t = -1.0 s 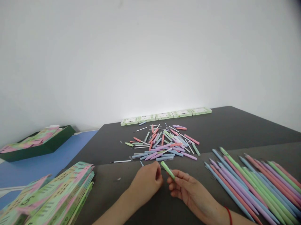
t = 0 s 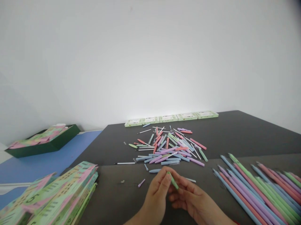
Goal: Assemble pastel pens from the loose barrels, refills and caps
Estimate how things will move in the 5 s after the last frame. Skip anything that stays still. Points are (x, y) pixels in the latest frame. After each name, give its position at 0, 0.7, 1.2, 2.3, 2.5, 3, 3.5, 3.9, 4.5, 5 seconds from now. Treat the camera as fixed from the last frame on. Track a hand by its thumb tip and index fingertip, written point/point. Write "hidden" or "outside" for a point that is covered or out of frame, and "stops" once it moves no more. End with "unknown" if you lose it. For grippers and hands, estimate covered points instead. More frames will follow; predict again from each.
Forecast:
lime green pen barrel: (173, 181) hidden hidden hidden hidden (162, 185) (167, 186) (172, 198) (173, 196) (174, 193)
small green pen plunger: hidden hidden hidden hidden hidden hidden (184, 203) (183, 196) (182, 190) (182, 190)
blue tapered pen barrel: (156, 171) (156, 171) (153, 173) (146, 185) stops
heap of loose pastel pen parts: (168, 148) (167, 146) (166, 148) (165, 146) (164, 148) (164, 148) (164, 148) (164, 148) (162, 147) (160, 147)
left hand: (170, 174)/(177, 180) (165, 179)/(167, 197) (165, 179)/(167, 199) (166, 179)/(169, 197) (163, 174)/(166, 191) (160, 170)/(164, 184) (168, 187)/(175, 185) (172, 198)/(182, 198) (176, 200)/(181, 203) (182, 195)/(182, 201)
right hand: (177, 190)/(171, 183) (160, 169)/(163, 150) (164, 178)/(158, 158) (156, 162)/(155, 146) (168, 164)/(161, 148) outside (197, 208)/(192, 208) (192, 197)/(189, 198) (158, 146)/(156, 137) (156, 137)/(155, 133)

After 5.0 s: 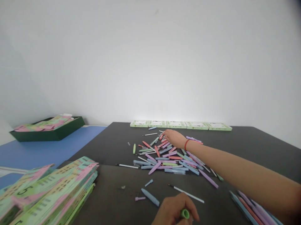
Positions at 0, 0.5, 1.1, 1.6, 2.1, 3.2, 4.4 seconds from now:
lime green pen barrel: (185, 214) (186, 213) (173, 193) (175, 198) (176, 198) (181, 204) (183, 210)
small mint green pen clicker: hidden hidden hidden (192, 189) (188, 201) (192, 196) (190, 208)
left hand: (197, 220)/outside (193, 219)/outside (178, 196)/(184, 199) (181, 202)/(186, 207) (182, 204)/(185, 210) (185, 212)/(190, 216) (189, 216)/(195, 222)
right hand: (163, 141)/(161, 137) (158, 137)/(157, 135) (174, 157)/(172, 162) (193, 194)/(189, 197) (186, 188)/(189, 200) (199, 199)/(195, 211) (193, 214)/(188, 218)

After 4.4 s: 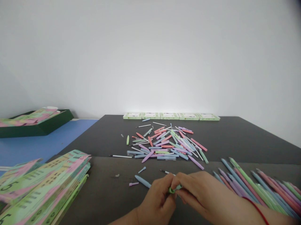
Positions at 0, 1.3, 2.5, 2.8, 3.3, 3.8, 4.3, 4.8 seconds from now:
lime green pen barrel: (172, 190) (171, 195) (173, 199) (173, 196) (169, 186) (170, 188) (171, 200) (170, 208)
white pen refill: (169, 173) (169, 173) (169, 173) (175, 174) (180, 166) (176, 176) (176, 176) (169, 174)
left hand: (177, 194)/(181, 198) (170, 199)/(180, 201) (173, 200)/(180, 204) (174, 199)/(181, 202) (172, 192)/(176, 192) (177, 191)/(178, 194) (176, 185)/(179, 192) (172, 175)/(175, 187)
right hand: (180, 192)/(176, 195) (182, 192)/(176, 193) (189, 184)/(185, 185) (181, 177)/(178, 178) (180, 159)/(180, 164) (177, 178)/(176, 180) (175, 176)/(178, 181) (182, 171)/(182, 174)

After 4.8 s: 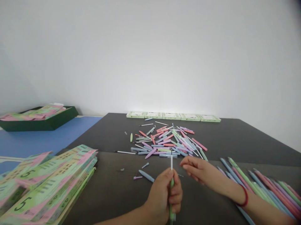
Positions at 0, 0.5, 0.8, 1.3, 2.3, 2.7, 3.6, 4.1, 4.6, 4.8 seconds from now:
lime green pen barrel: (172, 199) (165, 184) (171, 189) (178, 190) (175, 186) (177, 188) (177, 188) (177, 188) (168, 181) (168, 169)
white pen refill: (172, 167) (162, 160) (170, 163) (179, 171) (176, 168) (179, 170) (179, 169) (187, 161) (184, 172) (186, 178)
small metal spring: (181, 176) (182, 161) (184, 150) (183, 156) (182, 155) (184, 155) (183, 155) (195, 146) hidden hidden
small clear pen cap: (172, 222) (167, 205) hidden hidden hidden hidden hidden hidden (170, 199) (164, 190)
left hand: (174, 169)/(176, 181) (163, 162)/(167, 171) (172, 167)/(175, 179) (180, 177)/(181, 191) (176, 173)/(178, 188) (180, 175)/(180, 190) unknown
right hand: (183, 167)/(183, 170) (183, 176)/(180, 176) (185, 152)/(188, 155) (181, 153)/(184, 156) (183, 152)/(185, 157) (184, 151)/(186, 157) (184, 155)/(184, 160) (193, 145)/(193, 151) (182, 156)/(183, 159) (182, 161)/(181, 162)

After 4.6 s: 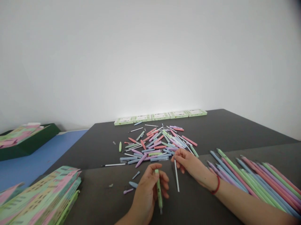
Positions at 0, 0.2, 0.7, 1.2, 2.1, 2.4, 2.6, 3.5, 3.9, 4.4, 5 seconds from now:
lime green pen barrel: (159, 189) (160, 175) (150, 171) (145, 171) stops
white pen refill: (177, 175) (180, 181) (179, 186) (172, 194) (172, 196) (172, 196) (172, 197) (175, 204) (171, 196) (170, 197) (170, 206)
mint green tapered pen barrel: (194, 151) (194, 151) (194, 151) (194, 151) (194, 151) (194, 151) (194, 151) (194, 151) (194, 151) (185, 160) (178, 158)
small metal spring: hidden hidden hidden hidden (172, 170) (172, 171) (171, 172) (170, 177) (169, 173) (168, 171) (171, 175)
small clear pen cap: (161, 211) (155, 202) (142, 184) (134, 172) stops
left hand: (160, 171)/(161, 167) (162, 176)/(163, 167) (152, 172)/(157, 164) (177, 185)/(175, 186) (177, 186)/(176, 190) (176, 185)/(176, 189) (176, 184)/(177, 189) (177, 187)/(176, 198) (175, 183)/(174, 195) (173, 182)/(173, 192) (173, 184)/(175, 198)
right hand: (174, 157)/(174, 160) (174, 163)/(173, 164) (174, 167)/(174, 167) (170, 173)/(168, 171) (170, 166)/(172, 167) (169, 173)/(170, 173) (169, 175)/(169, 175) (171, 180)/(172, 184) (192, 149)/(196, 151) (183, 158)/(189, 167) (178, 156)/(179, 159)

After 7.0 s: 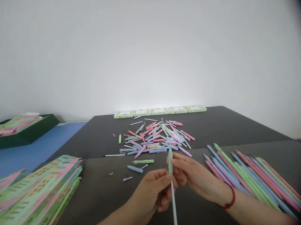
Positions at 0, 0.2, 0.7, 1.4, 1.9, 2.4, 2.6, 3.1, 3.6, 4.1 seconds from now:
white pen refill: (173, 196) (172, 191) (172, 183) (169, 170) (174, 164) (168, 167) (168, 165) (168, 165) (167, 165) (155, 153)
mint green tapered pen barrel: (170, 161) (169, 161) (157, 160) (154, 163) (158, 164) (158, 166) (158, 167) (159, 170) (159, 170) hidden
left hand: (175, 175)/(175, 187) (173, 173)/(172, 184) (164, 164)/(167, 174) (165, 167)/(165, 176) (168, 171)/(171, 185) (165, 171)/(168, 173) (165, 169)/(165, 178) (166, 169)/(167, 177) (165, 169)/(166, 178) (156, 159)/(160, 167)
right hand: (169, 160)/(171, 168) (168, 161)/(169, 169) (164, 171)/(162, 166) (166, 172)/(158, 166) (166, 165)/(162, 169) (168, 153)/(166, 159) (165, 134)/(165, 136) (155, 132)/(154, 129) (155, 128)/(154, 125) (169, 150)/(166, 153)

